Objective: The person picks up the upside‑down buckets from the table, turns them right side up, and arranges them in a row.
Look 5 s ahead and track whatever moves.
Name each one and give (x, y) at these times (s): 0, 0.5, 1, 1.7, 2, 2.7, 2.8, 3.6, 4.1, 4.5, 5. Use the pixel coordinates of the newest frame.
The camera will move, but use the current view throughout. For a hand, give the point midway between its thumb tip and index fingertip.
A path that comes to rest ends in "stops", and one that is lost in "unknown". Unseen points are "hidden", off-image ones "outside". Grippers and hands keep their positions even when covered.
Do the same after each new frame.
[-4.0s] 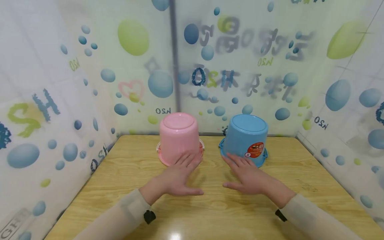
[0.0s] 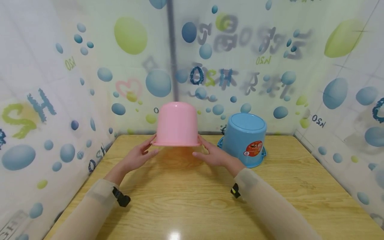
pink plastic bucket: (177, 126) (177, 125) (176, 130) (176, 131) (177, 132) (177, 138) (177, 140) (178, 140) (179, 140) (178, 138) (177, 136)
left hand: (154, 142) (151, 139) (150, 131) (150, 132) (150, 134) (150, 132) (150, 132) (152, 127) (154, 127) (153, 125) (151, 123)
right hand: (192, 143) (192, 143) (192, 136) (196, 133) (196, 135) (197, 132) (197, 131) (199, 127) (199, 125) (198, 122) (196, 120)

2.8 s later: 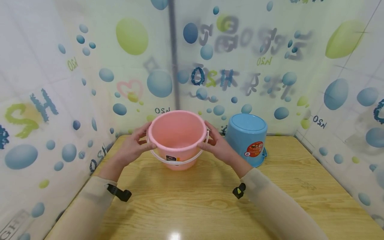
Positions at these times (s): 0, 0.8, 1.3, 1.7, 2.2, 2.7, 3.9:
left hand: (151, 132) (153, 127) (155, 128) (154, 126) (153, 123) (152, 123) (145, 120)
right hand: (198, 131) (200, 127) (200, 126) (199, 123) (197, 120) (197, 119) (199, 116)

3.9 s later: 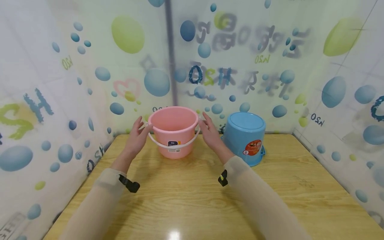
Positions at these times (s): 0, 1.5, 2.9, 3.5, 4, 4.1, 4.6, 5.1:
left hand: (142, 119) (200, 154) (219, 153) (220, 147) (222, 148) (222, 148) (221, 146) (220, 142)
right hand: (197, 115) (227, 160) (260, 159) (257, 156) (255, 155) (256, 155) (256, 152) (257, 147)

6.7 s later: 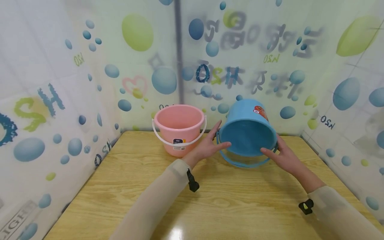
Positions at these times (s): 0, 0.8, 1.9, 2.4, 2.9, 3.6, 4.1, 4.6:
blue plastic bucket: (248, 129) (248, 132) (246, 135) (245, 138) (245, 141) (245, 138) stops
left hand: (223, 131) (223, 129) (218, 128) (219, 126) (221, 124) (221, 122) stops
right hand: (262, 138) (269, 133) (268, 133) (267, 132) (268, 132) (268, 128) stops

